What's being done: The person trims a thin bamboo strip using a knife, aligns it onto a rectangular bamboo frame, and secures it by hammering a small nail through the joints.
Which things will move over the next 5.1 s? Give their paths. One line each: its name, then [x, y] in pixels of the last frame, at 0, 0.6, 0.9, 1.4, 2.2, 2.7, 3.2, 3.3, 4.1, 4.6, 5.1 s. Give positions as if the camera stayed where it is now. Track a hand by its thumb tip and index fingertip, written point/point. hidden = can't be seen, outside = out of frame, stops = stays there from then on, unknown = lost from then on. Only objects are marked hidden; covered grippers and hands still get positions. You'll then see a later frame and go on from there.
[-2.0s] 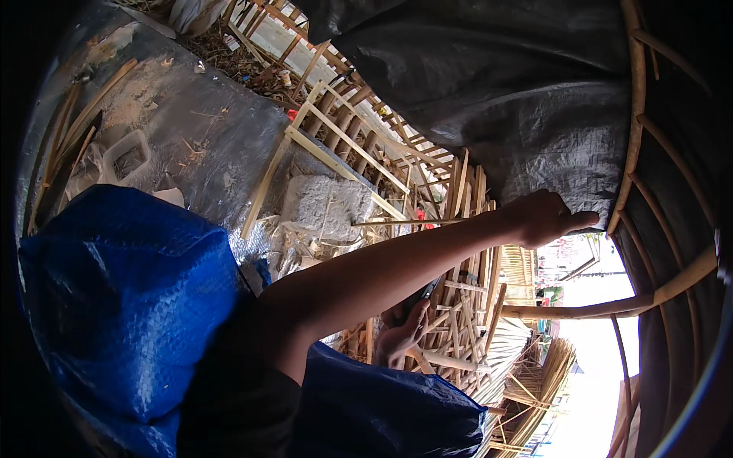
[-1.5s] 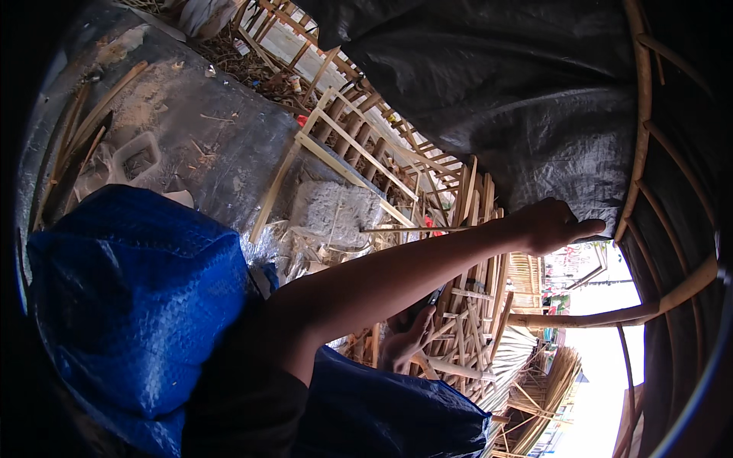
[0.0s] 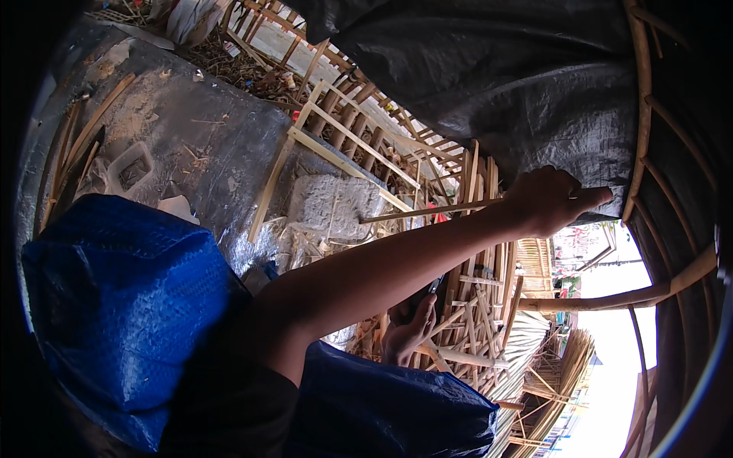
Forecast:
thin bamboo strip: [444, 210] [436, 205] [443, 155] [454, 173] [463, 177] [522, 218] [487, 181] [501, 195] [517, 216] [508, 222] [514, 222]
black folding knife: [431, 289] [433, 280] [436, 259] [431, 254] [399, 214] [474, 246] [540, 230] [455, 206] [438, 216] [467, 239] [434, 215]
left hand: [606, 197]/[555, 223] [603, 182]/[552, 211] [595, 148]/[545, 176] [605, 60]/[571, 90] [590, 53]/[558, 92] [660, 141]/[620, 162] [634, 104]/[601, 131] [636, 118]/[600, 144] [646, 153]/[603, 168] [653, 171]/[608, 189] [647, 160]/[604, 175]
right hand: [436, 296]/[411, 300] [436, 296]/[409, 295] [435, 297]/[412, 281] [429, 294]/[404, 288] [384, 265]/[390, 257] [463, 301]/[433, 273] [515, 268]/[487, 239] [449, 248]/[424, 238] [432, 270]/[413, 260] [458, 292]/[437, 274] [411, 263]/[411, 270]

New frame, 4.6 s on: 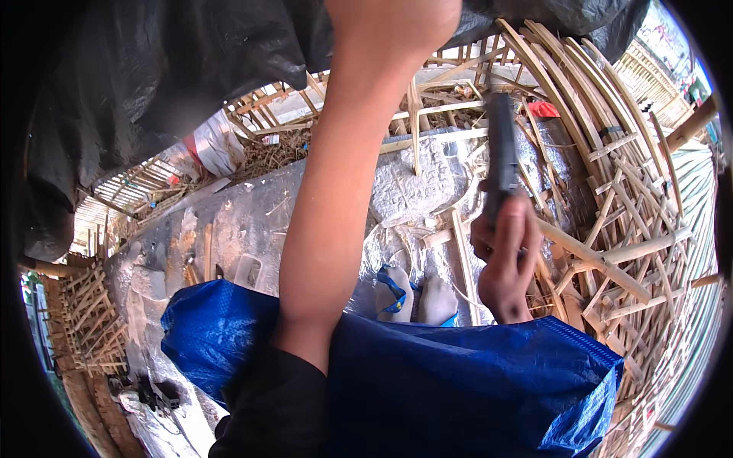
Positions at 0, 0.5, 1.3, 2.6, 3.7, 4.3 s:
thin bamboo strip: [413, 101] [431, 90] [466, 88] [402, 100] [390, 94] [404, 98]
black folding knife: [500, 135] [465, 136] [466, 177] [436, 195] [419, 172] [444, 193]
right hand: [529, 204]/[503, 195] [473, 199]/[487, 205] [480, 209]/[482, 225] [438, 218]/[435, 233] [429, 217]/[427, 221] [447, 216]/[442, 231]

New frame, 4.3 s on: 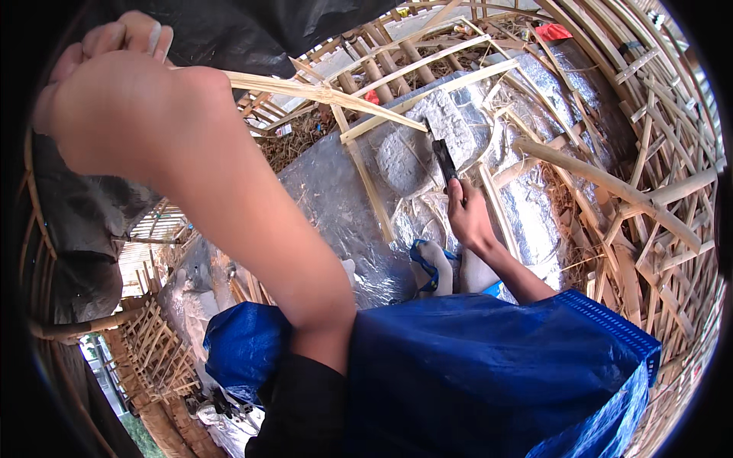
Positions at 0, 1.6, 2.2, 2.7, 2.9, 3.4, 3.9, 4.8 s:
thin bamboo strip: [321, 94] [340, 86] [328, 77] [321, 80] [321, 79] [335, 80] [357, 61] [425, 75]
black folding knife: [442, 156] [578, 93] [558, 97] [545, 103] [527, 98] [493, 114] [511, 117] [490, 127]
left hand: [80, 58]/[95, 68] [123, 168]/[134, 180] [117, 183]/[130, 193] [116, 175]/[127, 188] [110, 184]/[123, 195] [117, 121]/[129, 151] [99, 83]/[125, 121] outside/[257, 38]
right hand: [451, 181]/[452, 197] [598, 157]/[555, 144] [589, 168]/[540, 159] [578, 162]/[535, 161] [568, 155]/[535, 161] [531, 162]/[500, 169] [543, 167]/[518, 165] [517, 172]/[497, 176]

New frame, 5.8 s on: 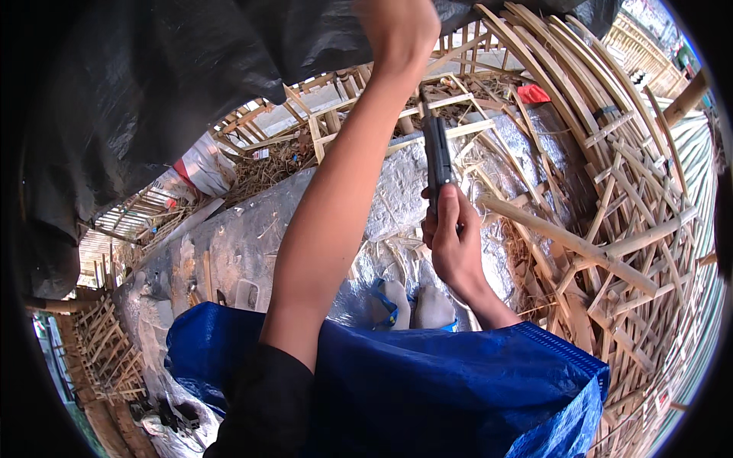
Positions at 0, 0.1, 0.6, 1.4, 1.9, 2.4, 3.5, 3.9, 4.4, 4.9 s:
thin bamboo strip: [421, 105] [404, 112] [407, 110] [438, 114] [455, 122] [442, 115] [446, 141] [431, 132] [435, 123] [429, 145]
black folding knife: [435, 147] [433, 144] [426, 146] [448, 154] [455, 161] [447, 154] [473, 157] [450, 180] [442, 161] [471, 144]
left hand: outside outside outside/[373, 6] outside/[423, 0] outside outside/[422, 1] outside/[423, 7] outside/[377, 20] outside/[391, 18] outside/[391, 18]
right hand: [447, 187]/[422, 199] [457, 185]/[426, 205] [442, 184]/[426, 202] [451, 195]/[464, 215] [463, 196]/[447, 212] [455, 191]/[443, 209] [476, 197]/[449, 221] [459, 201]/[459, 226] [457, 193]/[438, 213] [491, 182]/[449, 211]

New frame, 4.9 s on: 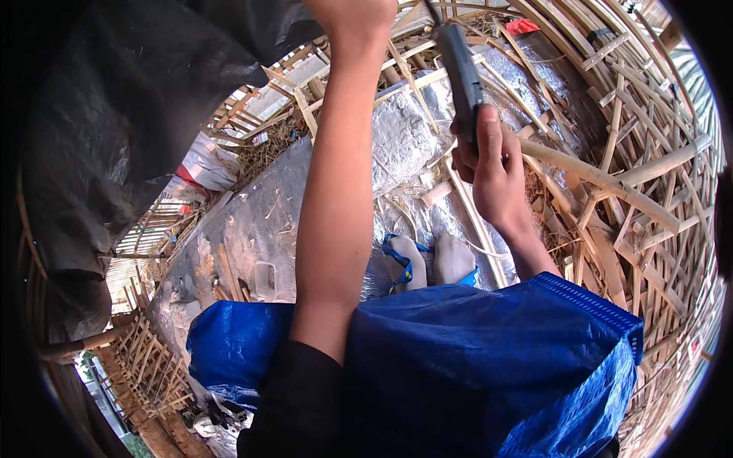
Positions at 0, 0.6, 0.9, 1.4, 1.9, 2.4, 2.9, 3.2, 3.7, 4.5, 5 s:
thin bamboo strip: [405, 72] [385, 70] [395, 61] [383, 73] [376, 75] [370, 75] [382, 67] [387, 65] [407, 67] [398, 75] [373, 59]
black folding knife: [458, 69] [450, 89] [417, 106] [433, 70] [431, 88] [413, 113] [428, 115] [437, 114] [445, 115] [486, 82] [492, 164]
right hand: [489, 107]/[450, 146] [471, 112]/[468, 140] [433, 139]/[432, 158] [455, 122]/[443, 145] [449, 111]/[457, 132] [429, 143]/[442, 160] [445, 142]/[445, 163] [447, 145]/[460, 158] [457, 147]/[456, 167] [496, 128]/[468, 148] [494, 185]/[500, 204]

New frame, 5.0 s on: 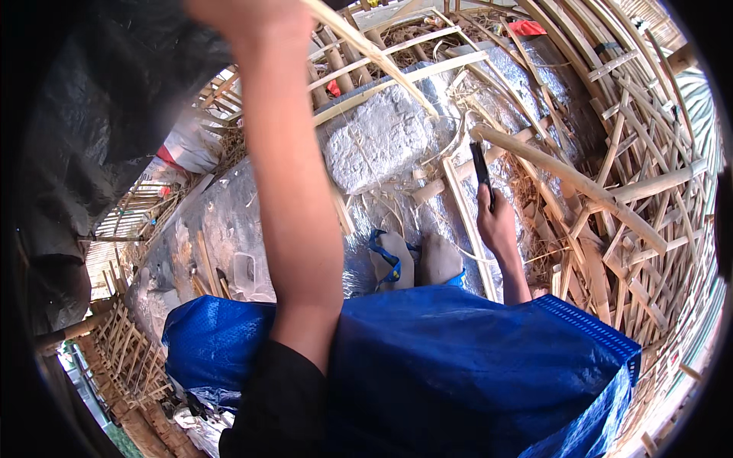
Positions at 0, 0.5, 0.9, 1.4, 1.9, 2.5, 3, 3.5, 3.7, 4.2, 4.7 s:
thin bamboo strip: [369, 49] [408, 70] [424, 96] [448, 79] [446, 85] [416, 69] [408, 113] [463, 100] [445, 100] [456, 142] [442, 150]
black folding knife: [479, 163] [500, 208] [503, 202] stops
rectangular bamboo frame: [393, 80] [393, 80] [393, 80] [393, 80] [393, 80] [393, 80] [393, 80] [396, 82] [390, 72] [417, 54] [413, 85]
right hand: [482, 186]/[486, 205] [513, 222]/[551, 188] [548, 104]/[590, 95] [560, 94]/[577, 90] [567, 108]/[586, 93] [579, 102]/[570, 105] [504, 71]/[516, 88] [552, 90]/[546, 102] [536, 75]/[529, 93] [577, 88]/[566, 98] [566, 118]/[552, 123]

